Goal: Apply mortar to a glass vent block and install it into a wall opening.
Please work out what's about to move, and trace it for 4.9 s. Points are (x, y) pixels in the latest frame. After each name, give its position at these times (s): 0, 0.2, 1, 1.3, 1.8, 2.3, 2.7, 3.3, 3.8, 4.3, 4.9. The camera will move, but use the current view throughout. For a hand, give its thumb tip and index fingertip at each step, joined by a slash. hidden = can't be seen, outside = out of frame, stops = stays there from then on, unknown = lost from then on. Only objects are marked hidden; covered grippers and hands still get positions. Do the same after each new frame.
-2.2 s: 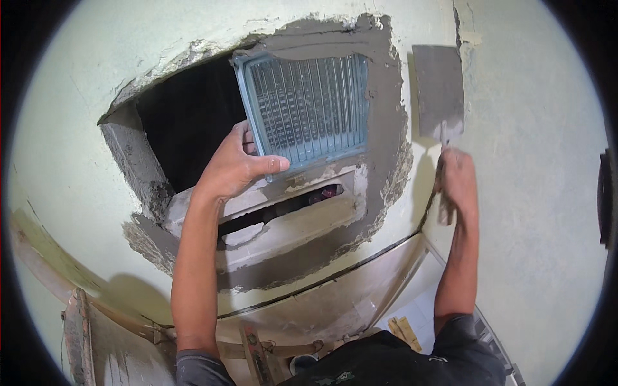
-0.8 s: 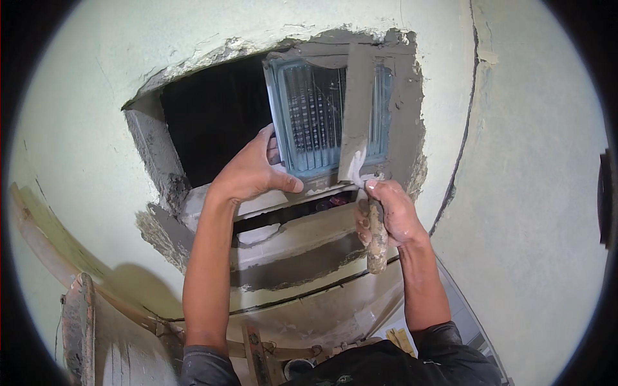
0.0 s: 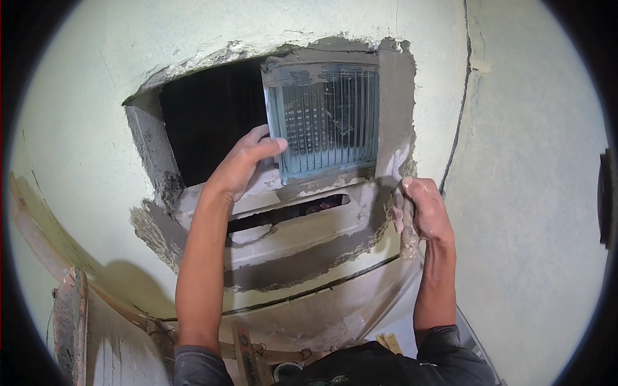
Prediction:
trowel with wooden handle: (397, 150) (387, 152) (445, 127) (415, 150) (423, 120) (451, 115) (439, 95) (411, 201) (409, 234) (408, 237) (376, 263)
left hand: (283, 142)/(285, 130) (290, 157)/(285, 133) (295, 162)/(278, 131) (296, 163)/(278, 131) (295, 166)/(281, 135) (299, 166)/(284, 133) (299, 168)/(282, 135) (299, 168)/(284, 134) (296, 167)/(282, 141) (297, 168)/(282, 139) (299, 162)/(282, 136)
right hand: (405, 179)/(401, 206) (393, 181)/(389, 207) (445, 158)/(442, 177) (421, 180)/(424, 192) (431, 146)/(427, 168) (452, 141)/(447, 161) (446, 120)/(447, 141) (420, 220)/(422, 245) (415, 253)/(412, 273) (414, 261)/(413, 280) (386, 289)/(380, 306)

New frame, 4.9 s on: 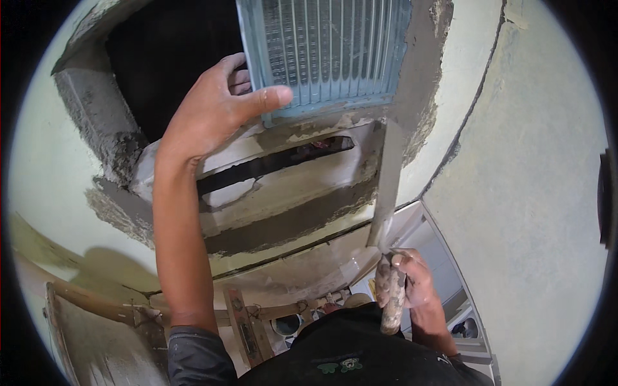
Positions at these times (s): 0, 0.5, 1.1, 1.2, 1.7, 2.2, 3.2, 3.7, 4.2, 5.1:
trowel with wooden handle: (383, 224) (314, 231) (404, 210) (408, 191) (365, 175) (424, 143) (412, 92) (257, 205) (196, 283) (247, 262)
left hand: (290, 94)/(266, 65) (294, 68)/(271, 65) (282, 120)/(258, 73) (279, 122)/(257, 76) (278, 125)/(262, 81) (273, 127)/(258, 80) (269, 127)/(214, 74) outside outside outside
right hand: (395, 256)/(386, 275) (324, 278)/(318, 303) (401, 258)/(394, 277) (399, 235)/(394, 249) (357, 219)/(364, 222) (413, 185)/(417, 192) (399, 161)/(397, 176) (290, 265)/(301, 260) (251, 318)/(253, 304) (283, 295)/(281, 294)

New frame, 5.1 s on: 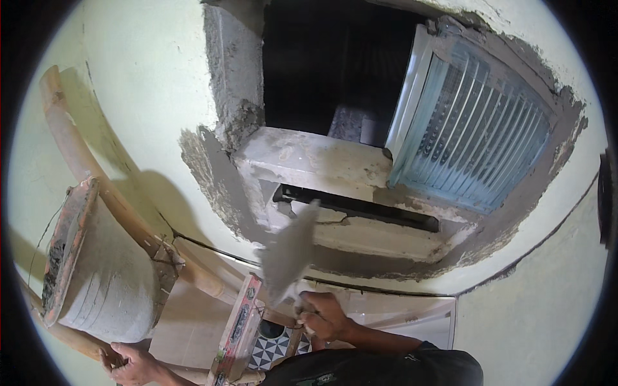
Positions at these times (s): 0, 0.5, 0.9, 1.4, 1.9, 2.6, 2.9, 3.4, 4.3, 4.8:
trowel with wooden handle: (290, 270) (353, 249) (350, 255) (327, 270) (266, 291) (243, 296) (242, 295) (233, 292) (242, 295) (237, 285)
mortar bucket: (101, 268) (101, 268) (101, 268) (101, 268) (101, 268) (101, 268) (101, 268) (101, 268) (92, 276) (95, 271)
right hand: (302, 315)/(300, 312) (353, 283)/(354, 292) (352, 291)/(357, 297) (346, 299)/(352, 306) (299, 322)/(306, 320) (280, 326)/(285, 323) (277, 329)/(280, 325) (268, 327)/(273, 322) (272, 330)/(274, 325) (274, 327)/(266, 315)

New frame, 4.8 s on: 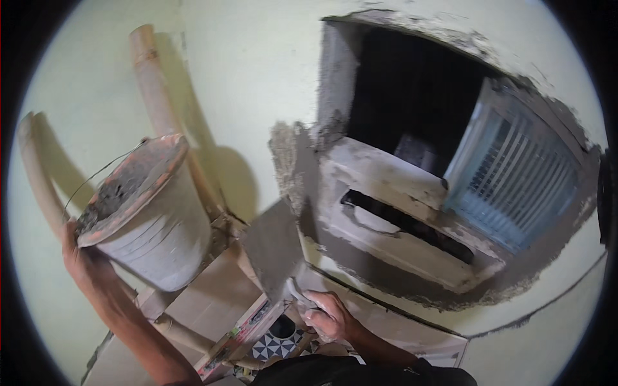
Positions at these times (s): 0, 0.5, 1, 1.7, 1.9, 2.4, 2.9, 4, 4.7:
trowel with wooden handle: (282, 268) (182, 130) (137, 166) (144, 119) (191, 109) (166, 180) (149, 162) hidden hidden
mortar bucket: (147, 217) (159, 208) (155, 227) (129, 242) (140, 232) (146, 216) (139, 199) hidden hidden
red spirit level: (237, 336) (237, 336) (237, 336) (237, 336) (237, 336) (237, 336) (255, 319) (229, 324) (170, 319)
left hand: (71, 216)/(81, 203) (71, 213)/(75, 204) (104, 285)/(66, 264) (76, 254)/(82, 235) (84, 243)/(86, 225) (83, 235)/(85, 219) (67, 211)/(74, 193) unknown
right hand: (304, 315)/(299, 303) (238, 148)/(251, 135) (163, 112)/(164, 109) (138, 226)/(129, 211) (159, 213)/(154, 202) (315, 217)/(317, 186) (239, 303)/(242, 290) (237, 326)/(232, 311) (153, 224)/(165, 201)

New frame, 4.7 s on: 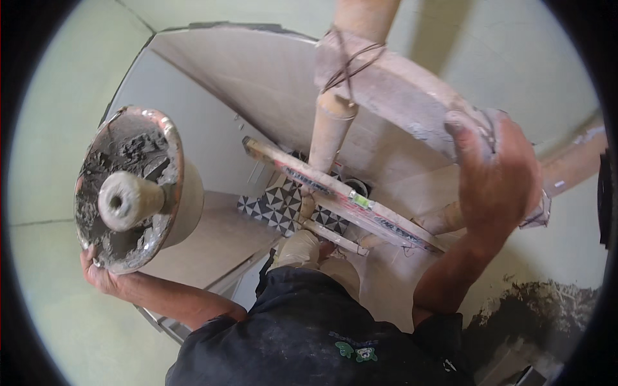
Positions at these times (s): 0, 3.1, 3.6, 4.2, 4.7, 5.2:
trowel with wooden handle: (150, 198) (298, 284) (287, 312) (217, 329) (186, 325) (184, 318)
mortar bucket: (135, 191) (275, 263) (268, 294) (206, 323) (180, 320) (181, 317)
red spirit level: (343, 195) hidden (286, 310) (223, 295) (193, 279) (184, 274)
left hand: (88, 246)/(87, 230) (253, 272)/(249, 254) (253, 305)/(245, 291) (203, 338)/(191, 332) (179, 335)/(170, 329) (181, 333)/(175, 328)

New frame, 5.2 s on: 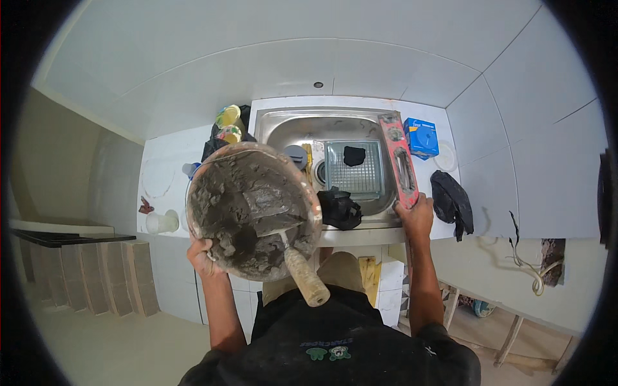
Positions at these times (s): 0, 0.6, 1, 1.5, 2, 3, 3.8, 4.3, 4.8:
red spirit level: (409, 198) (399, 169) stops
small black sponge: (354, 155) (354, 155) (355, 156) (434, 120) stops
ribbed glass block: (352, 170) (352, 170) (352, 170) (352, 170) (355, 172) (354, 174) (354, 173) (354, 166) (358, 149)
left hand: (207, 243)/(200, 207) (208, 247)/(201, 213) (208, 249)/(200, 219) (209, 251)/(205, 221) (214, 233)/(203, 215) (235, 268)/(245, 256) (375, 207)/(352, 206) (375, 206)/(345, 195) (375, 212)/(346, 187)
right hand: (398, 204)/(417, 198) (390, 173)/(409, 167) (356, 167)/(362, 154) (375, 181)/(384, 177) (362, 178)/(388, 178) (351, 163)/(360, 145) (338, 141)/(344, 157) (351, 150)/(350, 145) (385, 145)/(385, 114)

